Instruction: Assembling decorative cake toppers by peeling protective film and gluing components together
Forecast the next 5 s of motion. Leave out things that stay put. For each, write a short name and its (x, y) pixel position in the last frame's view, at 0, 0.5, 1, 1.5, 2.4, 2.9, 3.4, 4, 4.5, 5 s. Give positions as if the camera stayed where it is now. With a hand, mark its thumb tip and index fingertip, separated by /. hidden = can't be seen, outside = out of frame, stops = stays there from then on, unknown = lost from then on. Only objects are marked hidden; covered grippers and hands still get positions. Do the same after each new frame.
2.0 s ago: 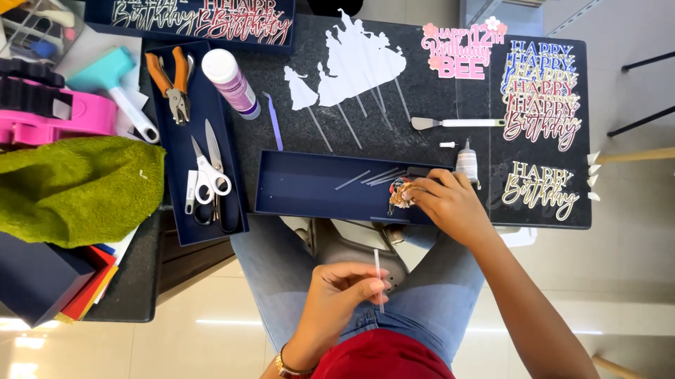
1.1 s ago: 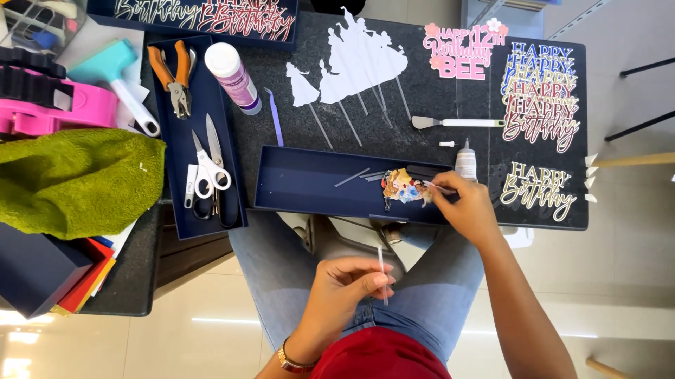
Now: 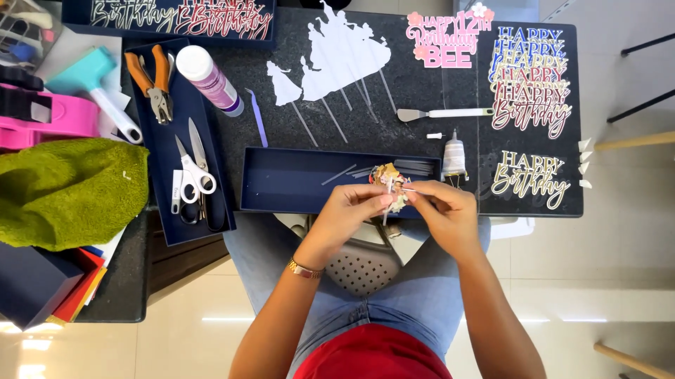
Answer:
clear plastic stick: (388, 200) (383, 173) (380, 176) (383, 182) (381, 186) hidden hidden (389, 233) (410, 270) (408, 274)
princess cutout in pale green dress: (401, 197) (395, 177) (391, 176) (396, 179) (398, 180) (398, 180) (425, 203) (442, 235) (457, 255) (456, 257)
left hand: (393, 198)/(395, 191) (388, 172)/(389, 166) (386, 172)/(387, 166) (386, 180)/(388, 173) (387, 186)/(389, 180) (379, 184)/(382, 178) (354, 188)/(355, 185) (392, 235)/(396, 228) (414, 272)/(417, 265) (411, 275)/(414, 269)
right hand: (406, 196)/(406, 188) (404, 168)/(406, 166) (400, 179)/(404, 176) (404, 179)/(406, 177) (406, 182)/(409, 173) (407, 185)/(410, 180) (423, 214)/(432, 213) (446, 238)/(448, 231) (464, 255)/(465, 251) (462, 258)/(463, 254)

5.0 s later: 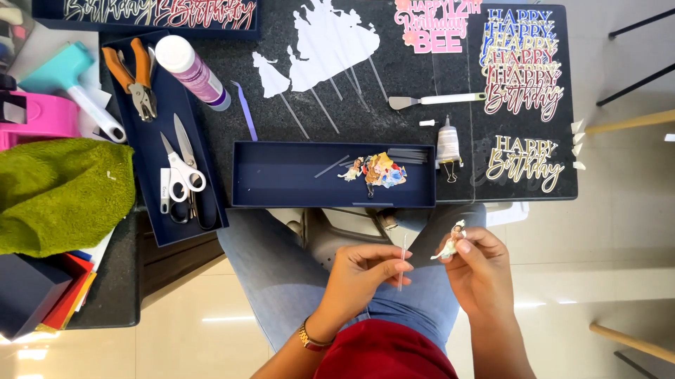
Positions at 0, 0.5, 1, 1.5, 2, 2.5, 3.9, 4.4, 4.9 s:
clear plastic stick: (403, 262) (391, 261) (347, 234) (315, 226) (315, 222) (318, 220) (319, 216) (336, 226) (354, 237)
princess cutout in pale green dress: (450, 243) (420, 239) (361, 233) (323, 221) (323, 217) (325, 215) (328, 211) (352, 219) (421, 213)
left hand: (406, 263)/(409, 257) (395, 265)/(398, 258) (351, 245)/(354, 240) (316, 235)/(319, 229) (315, 231)/(319, 226) (318, 229)/(322, 224) (320, 225)/(322, 220) (340, 232)/(342, 227) (358, 250)/(361, 242)
right hand: (457, 244)/(457, 240) (428, 245)/(434, 237) (391, 222)/(381, 221) (379, 177)/(368, 152) (398, 184)/(397, 178) (387, 175)/(385, 152) (379, 179)/(375, 169) (358, 223)/(359, 222) (425, 216)/(433, 211)

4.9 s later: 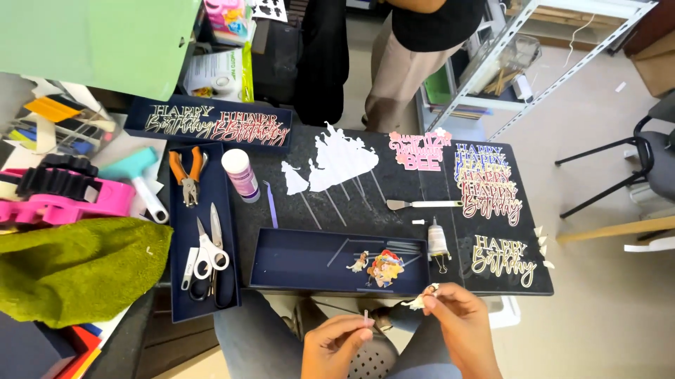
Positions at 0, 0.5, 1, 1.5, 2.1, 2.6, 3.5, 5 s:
clear plastic stick: (366, 318) (384, 327) (395, 326) (395, 324) (396, 322) (419, 348) (412, 371) (409, 368)
princess cutout in pale green dress: (422, 299) (416, 327) (406, 334) (396, 328) (393, 340) (386, 333) (391, 351) (388, 349)
left hand: (370, 331)/(372, 324) (393, 340)/(393, 332) (403, 338)/(405, 330) (395, 332)/(394, 318) (397, 331)/(392, 321) (382, 346)/(389, 315) (384, 363)/(394, 337) (381, 366)/(391, 332)
right hand: (426, 302)/(432, 298) (428, 328)/(431, 312) (418, 341)/(422, 334) (404, 344)/(405, 339) (402, 332)/(409, 338) (410, 368)/(420, 355) (410, 373)/(421, 370) (407, 370)/(414, 366)

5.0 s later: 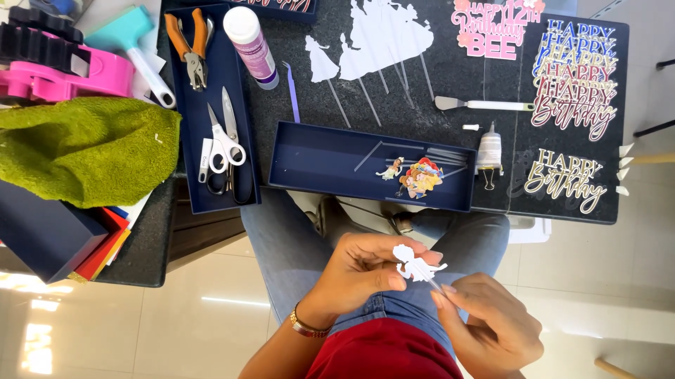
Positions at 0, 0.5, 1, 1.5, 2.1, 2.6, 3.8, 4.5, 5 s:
clear plastic stick: (438, 287) (445, 269) (447, 263) (440, 258) (439, 255) (439, 253) (436, 274) (433, 269) (429, 264)
princess cutout in pale green dress: (417, 266) (438, 246) (440, 241) (435, 234) (432, 231) (437, 229) (419, 252) (419, 248) (418, 246)
left hand: (406, 283)/(423, 249) (415, 256)/(413, 225) (393, 252)/(401, 234) (427, 264)/(414, 221) (423, 247)/(424, 217) (415, 245)/(416, 204) (408, 256)/(425, 256) (407, 255)/(424, 245) (406, 255)/(424, 248)
right hand: (434, 288)/(445, 287) (448, 282)/(444, 279) (450, 277)/(441, 277) (443, 270)/(437, 275) (441, 272)/(437, 273) (440, 268)/(433, 269) (437, 277)/(446, 277) (432, 271)/(439, 272) (427, 265)/(435, 269)

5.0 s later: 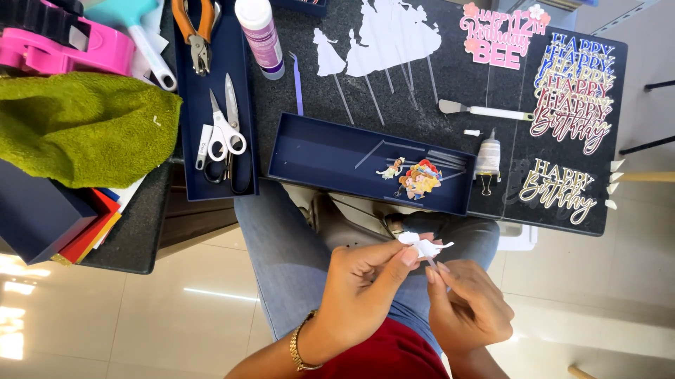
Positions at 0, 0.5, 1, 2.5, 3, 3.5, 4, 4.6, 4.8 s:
clear plastic stick: (432, 264) (437, 259) (440, 243) (405, 220) (327, 156) (320, 144) (325, 141) stops
princess cutout in pale green dress: (424, 246) (428, 242) (442, 221) (404, 199) (309, 148) (302, 140) stops
left hand: (414, 254)/(431, 248) (409, 260)/(425, 228) (417, 244)/(422, 218) (324, 200)/(325, 179) (208, 200)/(210, 184) (203, 192)/(207, 179) (204, 191)/(207, 177) (344, 171)/(346, 154) (393, 173)/(389, 150)
right hand: (430, 266)/(438, 270) (437, 270)/(442, 267) (443, 256)/(429, 258) (405, 232)/(400, 237) (330, 158)/(331, 155) (323, 144)/(325, 137) (330, 140)/(333, 129) (399, 164)/(403, 159) (403, 179)/(406, 170)

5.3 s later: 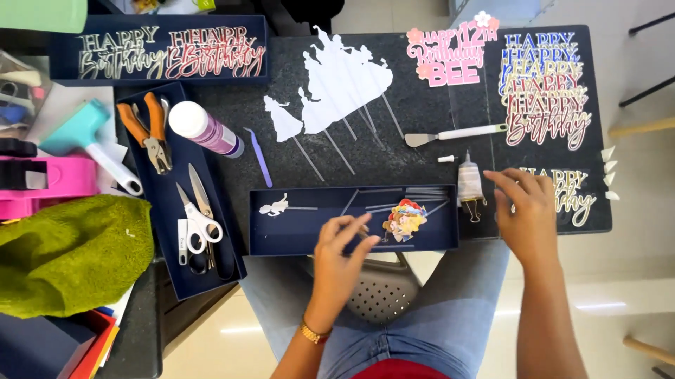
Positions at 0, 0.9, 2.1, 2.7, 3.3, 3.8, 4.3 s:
small princess cutout: (364, 232) hidden hidden (372, 281) stops
glue tube with binder clip: (469, 181) (538, 189) (601, 284) outside outside outside outside
clear plastic stick: (349, 203) (356, 201) (387, 205) (477, 332) (481, 342) stops
left hand: (374, 238)/(367, 214) (354, 205)/(353, 210) (386, 226)/(387, 210) (479, 377)/(484, 348) outside/(489, 360) stops
right hand: (499, 190)/(484, 177) (533, 174)/(532, 174) (611, 286)/(588, 262) outside/(563, 355) outside/(574, 354) outside/(576, 344) outside/(586, 336)

